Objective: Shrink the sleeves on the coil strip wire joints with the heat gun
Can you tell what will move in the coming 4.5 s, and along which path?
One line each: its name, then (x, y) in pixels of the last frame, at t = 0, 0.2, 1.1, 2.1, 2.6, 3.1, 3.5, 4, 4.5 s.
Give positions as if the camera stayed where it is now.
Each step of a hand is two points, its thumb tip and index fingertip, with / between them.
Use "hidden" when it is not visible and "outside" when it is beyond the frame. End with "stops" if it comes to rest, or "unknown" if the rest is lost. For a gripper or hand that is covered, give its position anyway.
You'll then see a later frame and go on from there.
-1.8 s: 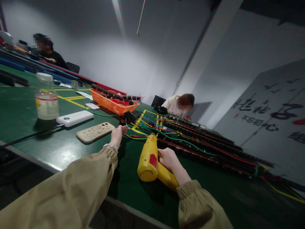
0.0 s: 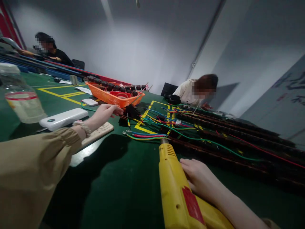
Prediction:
yellow heat gun: (176, 191) (177, 179) (165, 180) (158, 182) (155, 183) (154, 183) (156, 189) (157, 199) (158, 197)
small black coil block with yellow-sleeved wire: hidden (123, 112) (113, 118) (126, 141) (133, 155) (133, 155) (139, 155) (148, 157) (147, 157)
left hand: (118, 108)/(123, 113) (118, 108)/(120, 112) (117, 122)/(121, 115) unknown
right hand: (183, 175)/(178, 175) (185, 173)/(175, 166) (174, 172)/(169, 173) (183, 215)/(175, 208) (171, 212)/(170, 199) (170, 206)/(171, 200) (173, 218)/(172, 202) (177, 214)/(174, 199) (180, 212)/(177, 200)

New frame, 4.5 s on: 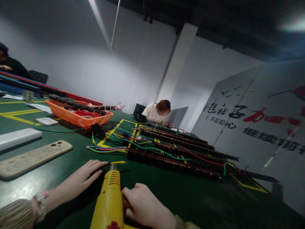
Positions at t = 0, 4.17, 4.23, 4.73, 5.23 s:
yellow heat gun: (109, 204) (113, 194) (110, 195) (109, 200) (106, 213)
left hand: (103, 171)/(110, 163) (68, 153)/(63, 140) (66, 155)/(62, 142) (103, 156)/(106, 152) (108, 163)/(112, 159)
right hand: (126, 210)/(126, 201) (125, 199)/(120, 200) (126, 200)/(120, 199) (126, 198)/(123, 197) (124, 199)/(123, 198)

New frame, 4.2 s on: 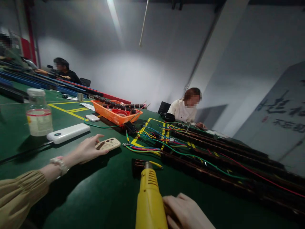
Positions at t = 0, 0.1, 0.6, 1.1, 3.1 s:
yellow heat gun: (151, 204) (149, 205) (148, 210) (147, 227) (138, 217)
small black coil block with yellow-sleeved wire: (138, 167) (138, 167) (139, 165) (140, 166) (127, 160)
left hand: (107, 149)/(103, 136) (106, 151)/(103, 138) (138, 158)/(140, 153) (143, 166)/(145, 161) (133, 160)/(134, 155)
right hand: (166, 217)/(159, 214) (167, 217)/(160, 213) (167, 214)/(163, 212) (166, 216)/(164, 214) outside/(153, 225)

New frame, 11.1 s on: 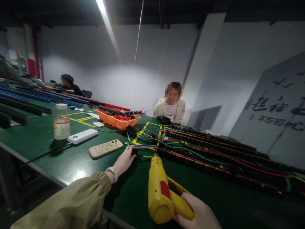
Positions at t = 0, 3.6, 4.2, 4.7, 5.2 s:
yellow heat gun: (159, 190) (174, 195) (179, 199) stops
small black coil block with yellow-sleeved wire: (134, 153) (141, 149) (141, 149) (141, 145) (135, 142)
small black coil block with yellow-sleeved wire: hidden (123, 146) (139, 155) stops
left hand: (135, 154)/(137, 147) (128, 127)/(129, 123) (143, 160)/(145, 156) (145, 147)/(147, 145) (135, 138)/(135, 139)
right hand: (173, 212)/(179, 211) (190, 218)/(192, 209) (196, 223)/(200, 216) (195, 223)/(200, 220) unknown

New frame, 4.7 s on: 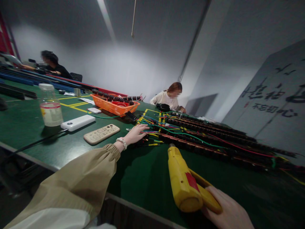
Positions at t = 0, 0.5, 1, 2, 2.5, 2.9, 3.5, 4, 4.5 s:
yellow heat gun: (183, 180) (183, 180) (183, 180) (158, 186) (159, 186) (161, 186) (169, 180) (155, 184) (153, 185)
small black coil block with yellow-sleeved wire: (145, 132) (138, 128) (133, 131) (124, 128) stops
small black coil block with yellow-sleeved wire: (142, 142) (142, 142) (142, 142) (145, 145) (142, 142) (138, 140) (137, 137) (140, 140) (141, 140)
left hand: (148, 134)/(150, 131) (137, 124)/(137, 125) (136, 132)/(137, 133) (146, 150)/(153, 138) (145, 147)/(149, 135) (144, 137)/(142, 138) (140, 134)/(140, 135) (145, 137)/(144, 140) (145, 138)/(144, 139)

